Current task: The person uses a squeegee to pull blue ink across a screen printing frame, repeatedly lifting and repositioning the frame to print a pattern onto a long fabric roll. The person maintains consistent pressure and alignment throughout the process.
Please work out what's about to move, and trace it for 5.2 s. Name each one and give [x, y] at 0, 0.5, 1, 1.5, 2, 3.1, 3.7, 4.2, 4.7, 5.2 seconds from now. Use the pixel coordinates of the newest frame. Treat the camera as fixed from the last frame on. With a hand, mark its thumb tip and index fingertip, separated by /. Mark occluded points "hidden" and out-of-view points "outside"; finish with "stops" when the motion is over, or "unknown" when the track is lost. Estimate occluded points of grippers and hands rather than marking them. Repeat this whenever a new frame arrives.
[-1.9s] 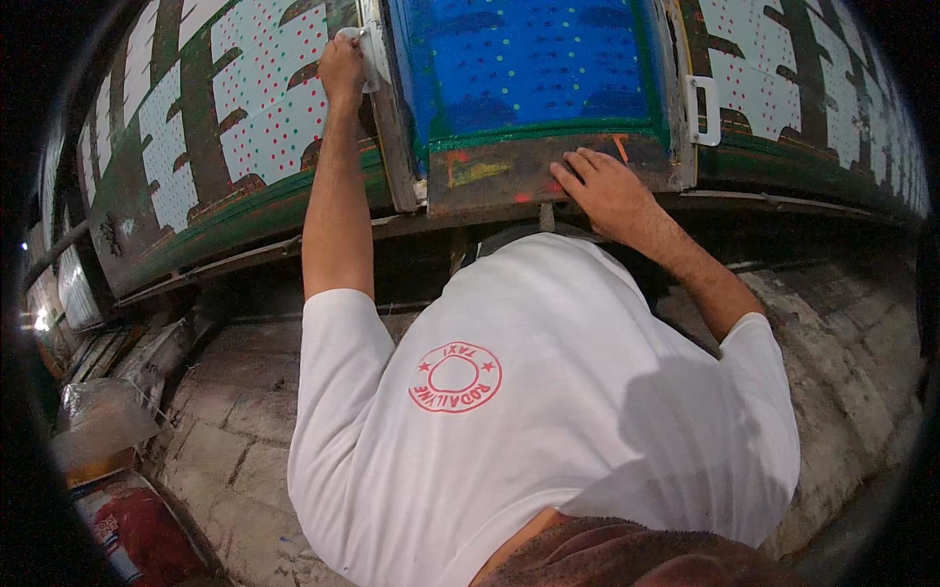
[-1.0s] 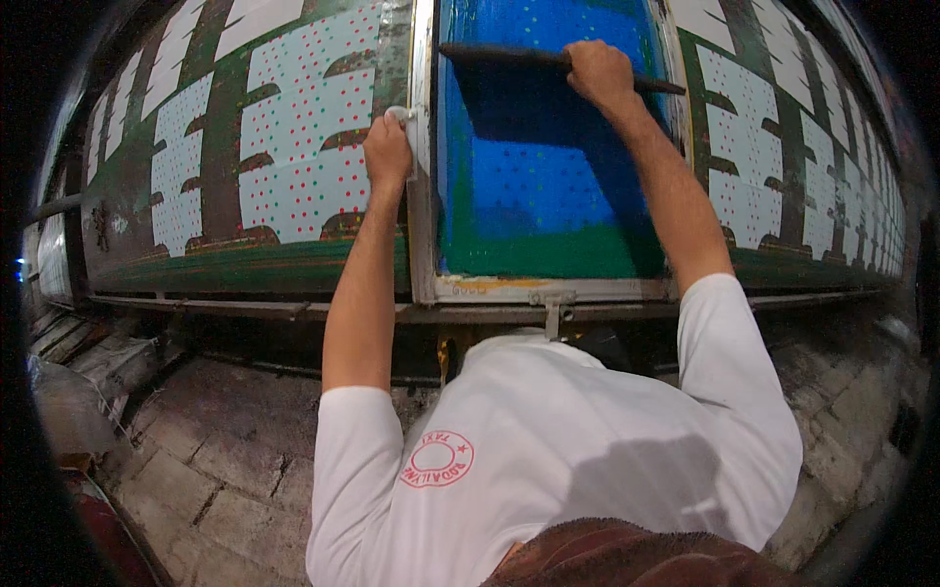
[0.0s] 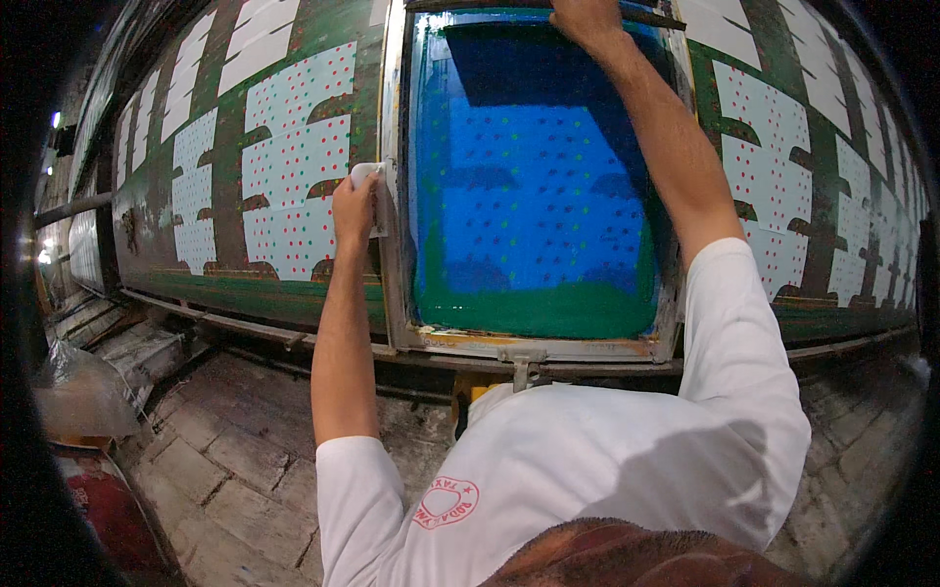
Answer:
blue mesh screen printing frame with white handles: [532, 169] [529, 164] [535, 177] [542, 171] [541, 165] [531, 174] [538, 168] [538, 182] [548, 189] [540, 194]
paint-stained wooden squeegee: [551, 7] [561, 57] [569, 114] [541, 283] [542, 298] hidden [517, 47] [540, 274] [549, 300] [536, 328]
left hand: [375, 172]/[372, 178] [369, 177]/[367, 184] [375, 160]/[374, 169] [389, 146]/[389, 152] [382, 145]/[386, 147] [382, 184]/[374, 183] [372, 165]/[376, 172] [360, 143]/[384, 162] [375, 135]/[384, 142] [367, 138]/[381, 160]
right hand: [560, 5]/[557, 3] outside [572, 112]/[575, 106] [558, 290]/[560, 280] [563, 316]/[550, 289] outside [539, 47]/[537, 43] [562, 278]/[547, 262] [576, 316]/[560, 285] [561, 346]/[552, 315]

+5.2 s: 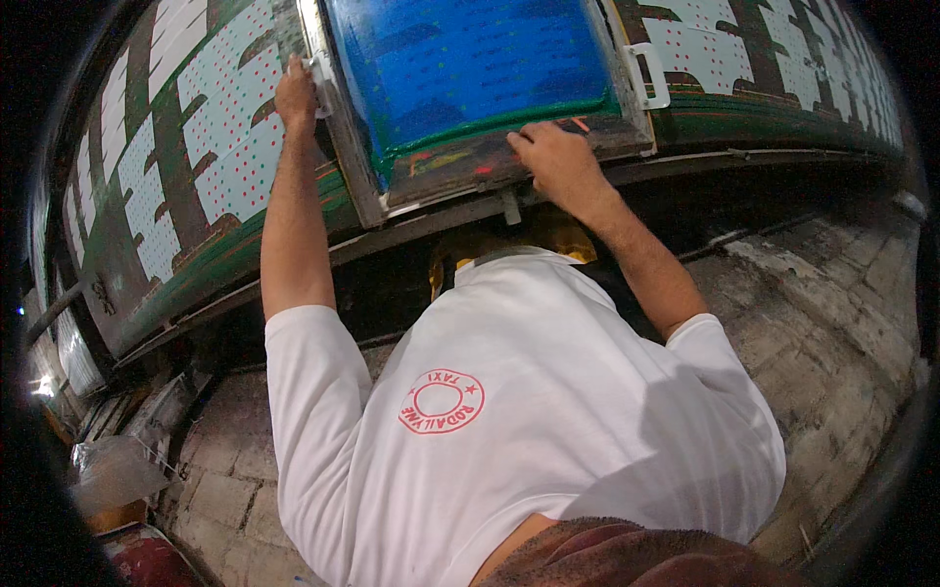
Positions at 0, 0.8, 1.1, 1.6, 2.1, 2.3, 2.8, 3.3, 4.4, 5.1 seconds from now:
blue mesh screen printing frame with white handles: [470, 56] [450, 51] [460, 35] [475, 15] outside [667, 4] [679, 8] [673, 14] [657, 36] [667, 40]
paint-stained wooden squeegee: [507, 158] [522, 169] [519, 175] [529, 168] [689, 126] [712, 132] [720, 135] [710, 139] [714, 126] [709, 115]
left hand: [295, 56]/[312, 78] [274, 80]/[294, 89] [277, 83]/[297, 91] [253, 63]/[268, 74] outside outside/[519, 1] outside/[543, 8] [525, 5]/[517, 12] [545, 2]/[516, 9] [560, 1]/[528, 8]
right hand: [539, 168]/[517, 136] [657, 85]/[657, 66] [642, 72]/[631, 71] [644, 74]/[635, 72] [750, 63]/[741, 59] [767, 70]/[759, 69] [775, 79]/[772, 85] [772, 83]/[766, 85] [738, 144]/[727, 116] [731, 124]/[720, 99]

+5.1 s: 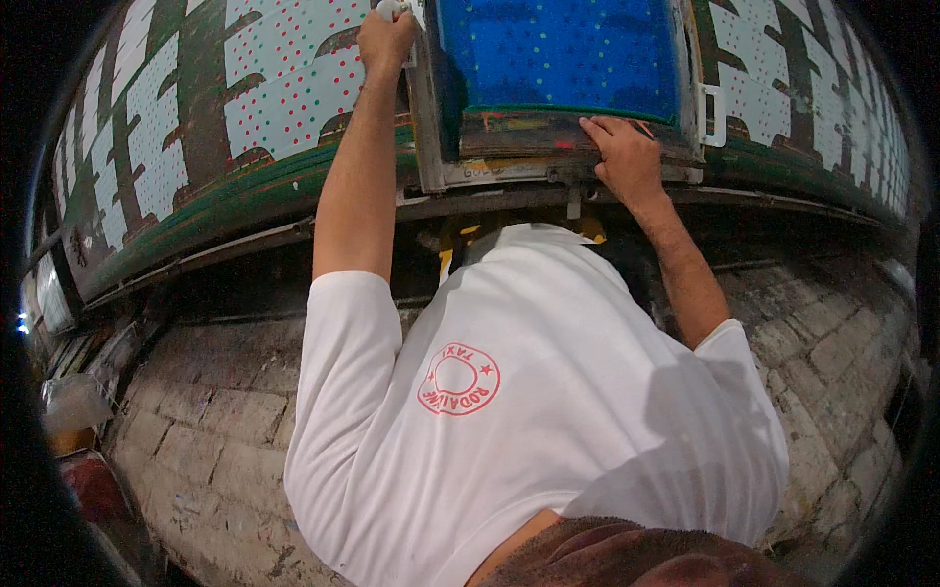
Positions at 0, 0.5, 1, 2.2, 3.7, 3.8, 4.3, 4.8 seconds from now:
blue mesh screen printing frame with white handles: [555, 44] [550, 32] [551, 26] [552, 30] [512, 34] [510, 33] [551, 24] [632, 18]
paint-stained wooden squeegee: [570, 138] outside hidden [582, 132] [600, 167] [600, 167] [592, 167] [668, 159]
left hand: [411, 13]/[384, 23] [404, 21]/[382, 28] [398, 28]/[380, 36] [404, 15]/[382, 21] [348, 19]/[352, 30] [345, 19]/[354, 33] [355, 11]/[366, 24] outside
right hand: [604, 151]/[588, 119] outside outside [603, 138]/[589, 117] [667, 150]/[669, 124] [704, 122]/[709, 105] [707, 101]/[693, 103] [753, 102]/[738, 101]

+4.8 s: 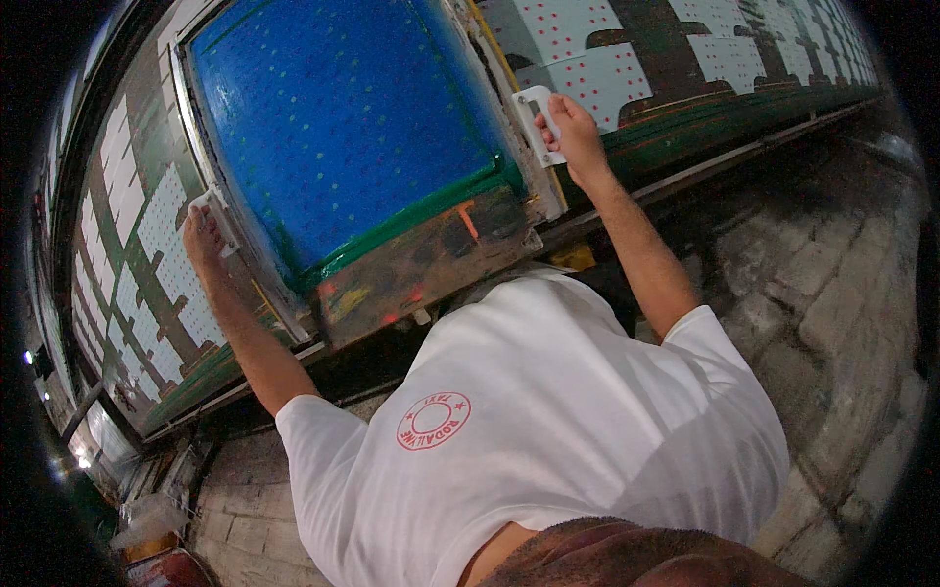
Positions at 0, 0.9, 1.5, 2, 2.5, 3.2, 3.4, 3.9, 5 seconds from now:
blue mesh screen printing frame with white handles: [350, 132] [552, 63] [553, 81] [532, 76] [533, 58] [529, 60] [531, 66] stops
paint-stained wooden squeegee: [426, 267] [617, 181] [606, 183] [600, 179] [593, 152] outside hidden hidden [596, 151]
left hand: [193, 206]/[209, 205] [355, 106]/[369, 116] [386, 111]/[372, 118] [403, 103]/[380, 109] [406, 99]/[385, 106] [407, 113]/[385, 119] [403, 118]/[382, 125] [402, 117]/[381, 124] [395, 84]/[373, 101]
right hand: [553, 97]/[539, 106] [696, 72]/[680, 78] [689, 85]/[695, 71] [638, 191]/[615, 175] [617, 157]/[600, 135] outside outside outside [627, 153]/[604, 137]

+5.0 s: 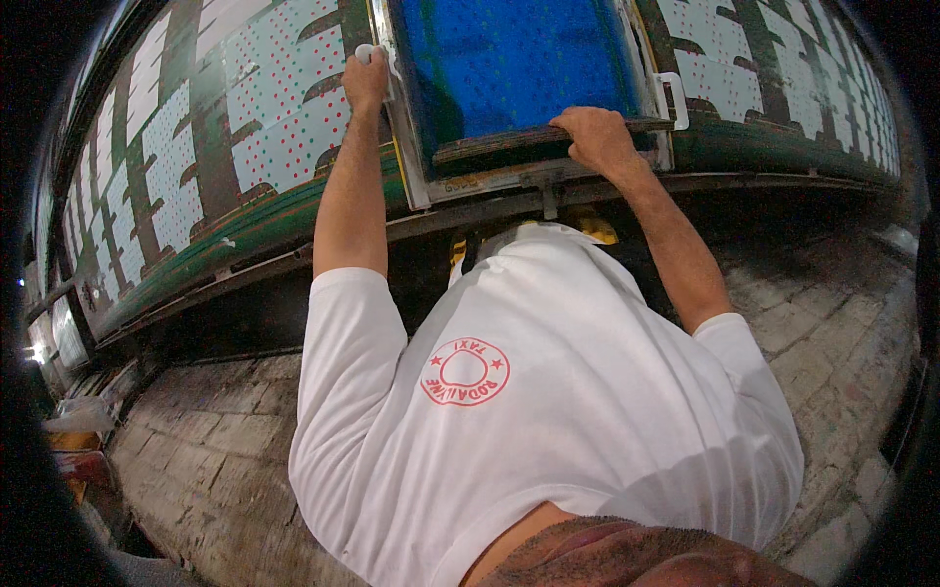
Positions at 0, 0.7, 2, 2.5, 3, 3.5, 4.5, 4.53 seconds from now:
blue mesh screen printing frame with white handles: [517, 56] [489, 59] [513, 46] [594, 30] [696, 61] [703, 71] [668, 69] [668, 68]
paint-stained wooden squeegee: [551, 139] [549, 169] [554, 172] [636, 151] [724, 156] stops
left hand: [381, 48]/[362, 61] [344, 55]/[346, 75] [331, 61]/[343, 70] [381, 1]/[394, 17] [554, 5]/[557, 20] [568, 16]/[571, 32] [558, 32]/[546, 32] [562, 33]/[551, 31]
right hand: [579, 143]/[558, 125] [559, 178]/[547, 153] [669, 90]/[654, 96] [722, 84]/[709, 89] [778, 104]/[767, 105] [780, 112]/[771, 116] [781, 137]/[783, 124] [774, 147]/[774, 133]

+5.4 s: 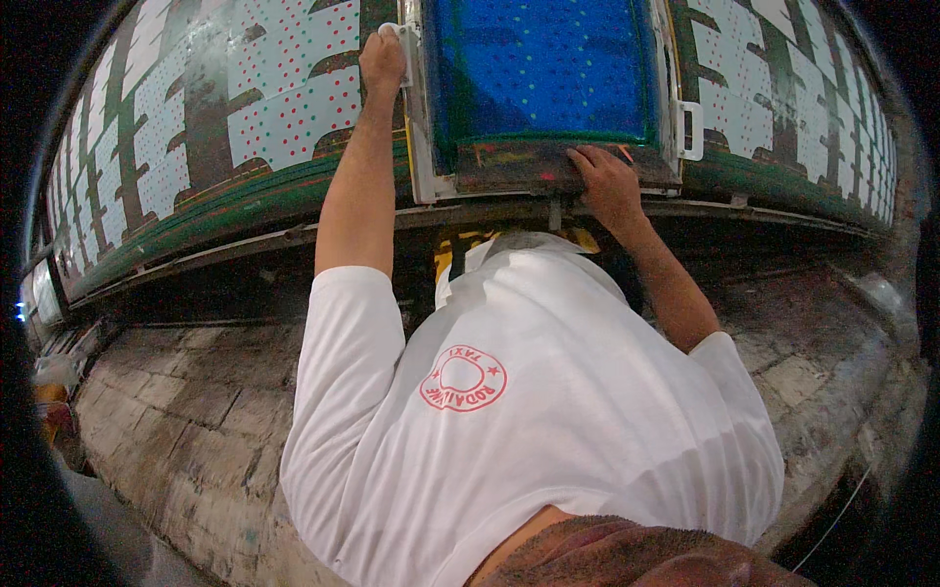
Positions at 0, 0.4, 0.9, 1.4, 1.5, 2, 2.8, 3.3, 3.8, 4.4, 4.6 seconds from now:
blue mesh screen printing frame with white handles: [543, 56] [544, 56] [536, 48] [539, 55] [537, 56] [538, 52] [529, 51] [510, 49] [540, 36] [539, 27] [566, 24]
paint-stained wooden squeegee: [561, 164] [557, 99] outside outside outside [546, 37] [559, 155] [559, 178] [557, 180] [560, 182] [588, 174]
left hand: [388, 28]/[386, 40] [390, 32]/[388, 44] [394, 46]/[379, 55] [394, 56]/[379, 60] [395, 55]/[380, 60] [401, 44]/[382, 50] [400, 37]/[379, 44] [382, 41]/[365, 50] [378, 48]/[362, 57] [360, 37]/[350, 38] [371, 3]/[359, 10]
right hand: [591, 178]/[574, 151] [580, 100]/[569, 81] outside outside outside [566, 34]/[559, 27] [585, 164]/[568, 142] [578, 206]/[564, 175] [689, 125]/[686, 117] [681, 124]/[670, 127] [697, 122]/[686, 125]

